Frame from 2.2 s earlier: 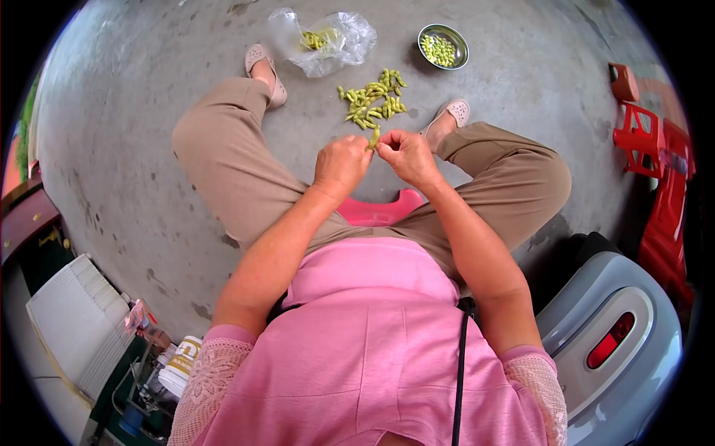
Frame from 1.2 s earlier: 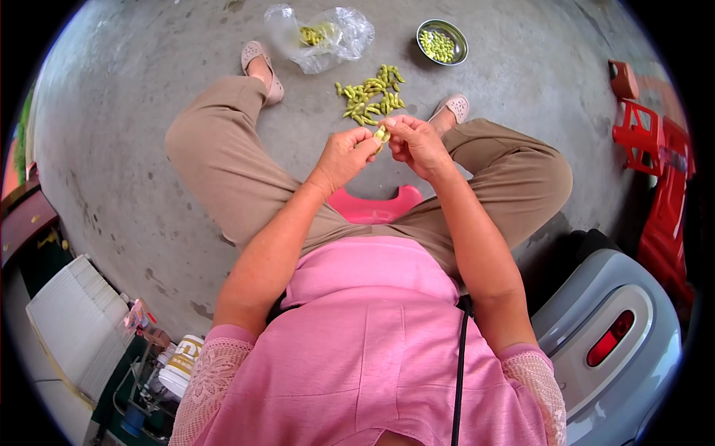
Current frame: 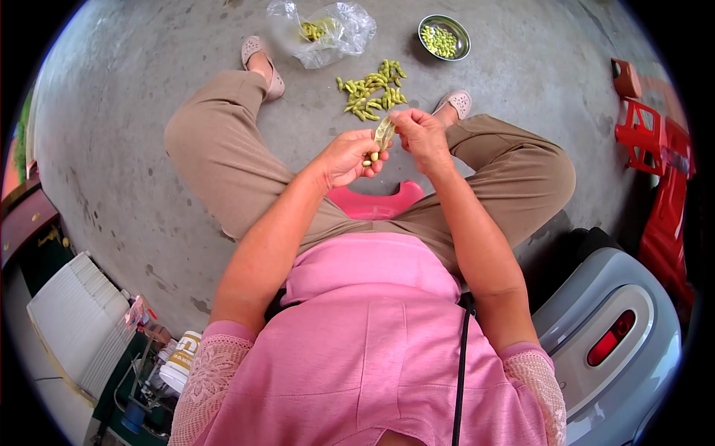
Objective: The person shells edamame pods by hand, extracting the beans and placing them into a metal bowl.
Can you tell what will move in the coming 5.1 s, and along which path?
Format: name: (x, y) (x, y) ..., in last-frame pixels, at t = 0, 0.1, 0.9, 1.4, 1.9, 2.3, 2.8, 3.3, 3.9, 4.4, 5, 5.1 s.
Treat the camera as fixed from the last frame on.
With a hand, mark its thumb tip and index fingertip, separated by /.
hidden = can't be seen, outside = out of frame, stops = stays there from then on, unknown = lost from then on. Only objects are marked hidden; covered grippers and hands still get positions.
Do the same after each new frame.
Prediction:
green edamame pod: (384, 133) (392, 125) (394, 110) (320, 29) hidden hidden hidden hidden hidden hidden hidden hidden
green edamame pod: hidden hidden hidden hidden hidden hidden hidden (388, 105) (387, 135) (379, 116) (381, 121) (382, 122)
handful of shelled edamame beans: (371, 158) (372, 158) (359, 132) (347, 111) (354, 117) (358, 112) (351, 114) (344, 116) (352, 125) (359, 133) (360, 139) (360, 141)
left hand: (380, 143)/(388, 145) (379, 144)/(391, 146) (361, 113)/(381, 117) (344, 94)/(364, 95) (360, 99)/(375, 91) (364, 98)/(378, 94) (363, 95)/(377, 93) (363, 112)/(367, 107) (381, 147)/(383, 132) (375, 128)/(370, 123) (376, 136)/(369, 127) (377, 136)/(370, 128)
right hand: (394, 113)/(395, 125) (405, 106)/(405, 119) (410, 97)/(407, 104) (336, 25)/(336, 25) (421, 94)/(420, 98) (404, 73)/(404, 76) (397, 81)/(401, 83) (401, 100)/(402, 104) (394, 122)/(398, 128) (390, 113)/(388, 121) (387, 123)/(386, 129) (387, 124)/(387, 131)

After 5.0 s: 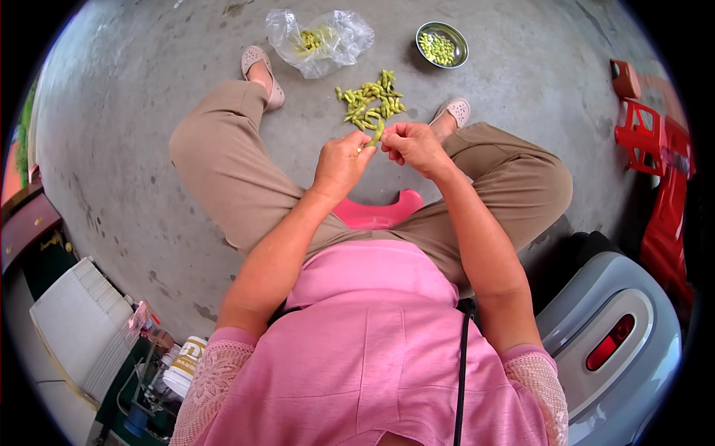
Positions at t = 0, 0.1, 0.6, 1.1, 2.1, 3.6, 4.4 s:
green edamame pod: (378, 134) (379, 135) (383, 133) (380, 146) (395, 121) hidden hidden
handful of shelled edamame beans: (357, 153) (357, 155) (359, 161) (362, 165) (365, 154) (343, 130) (349, 131)
left hand: (373, 149)/(366, 141) (374, 149)/(367, 141) (374, 141)/(382, 150) (375, 137)/(383, 152) (364, 129)/(390, 136) (346, 110)/(358, 103) (349, 108)/(362, 108)
right hand: (384, 136)/(383, 142) (384, 137)/(384, 143) (392, 134)/(395, 140) (385, 132)/(388, 143) (409, 110)/(406, 119) (418, 119)/(416, 120) (401, 107)/(402, 106)

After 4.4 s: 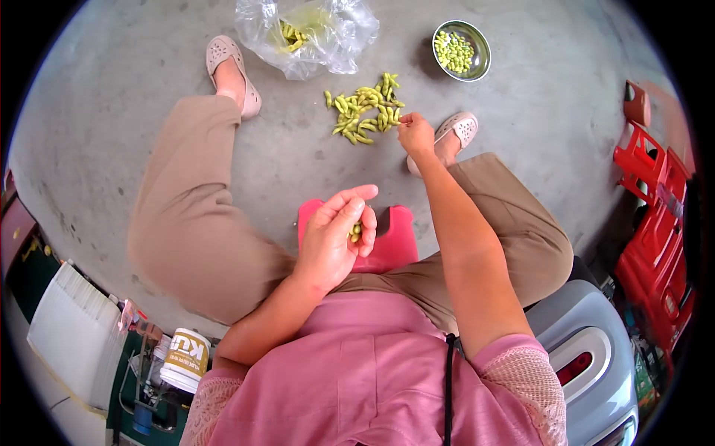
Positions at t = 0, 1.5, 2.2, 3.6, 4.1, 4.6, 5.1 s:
green edamame pod: hidden hidden (390, 121) (375, 217) (376, 223) (381, 221) (385, 228)
left hand: (356, 199)/(372, 192) (352, 206)/(367, 200) (372, 198)/(387, 196) (374, 225)/(370, 218) (375, 238)/(367, 235) (378, 235)/(376, 238) (381, 237)/(379, 239)
right hand: (402, 125)/(404, 122) (403, 134)/(404, 135) (391, 126)/(398, 122) (383, 220)/(383, 219) (380, 227)/(382, 230) (386, 220)/(387, 226) (392, 214)/(393, 220)

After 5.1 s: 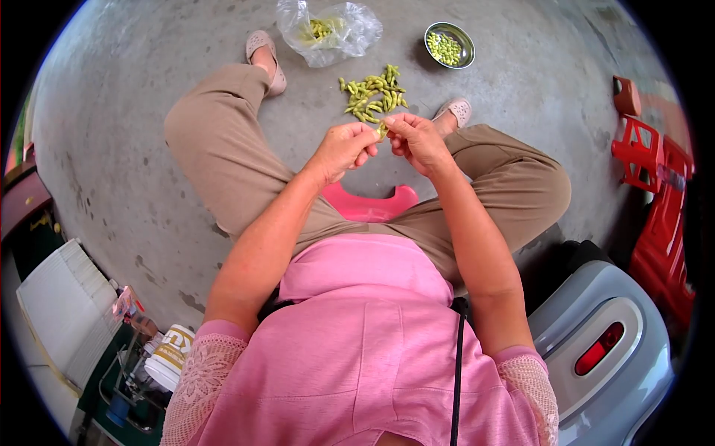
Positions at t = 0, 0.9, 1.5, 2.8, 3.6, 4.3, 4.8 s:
green edamame pod: (382, 130) (380, 138) (379, 139) (353, 60) hidden hidden hidden
handful of shelled edamame beans: hidden (364, 152) (362, 154) (362, 137) (364, 106) (399, 105) hidden
left hand: (378, 134)/(377, 142) (376, 128)/(384, 141) (376, 135)/(381, 141) (370, 119)/(377, 129) (334, 88)/(368, 84) (358, 95)/(372, 100) (357, 94)/(370, 94)
right hand: (388, 118)/(389, 127) (386, 121)/(387, 130) (383, 124)/(382, 132) (358, 43)/(358, 50) (375, 90)/(357, 85) (403, 91)/(398, 89) (473, 30)/(474, 44)

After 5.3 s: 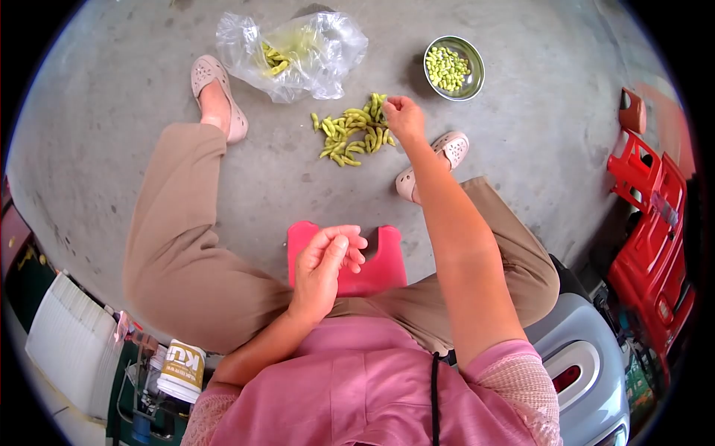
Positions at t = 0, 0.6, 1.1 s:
small bunch of edamame pods: (383, 109) (384, 124) (399, 272)
left hand: (340, 238)/(355, 232) (338, 246)/(352, 235) (360, 272)/(368, 253)
right hand: (384, 106)/(392, 101) (378, 128)/(383, 129) (405, 271)/(402, 267)

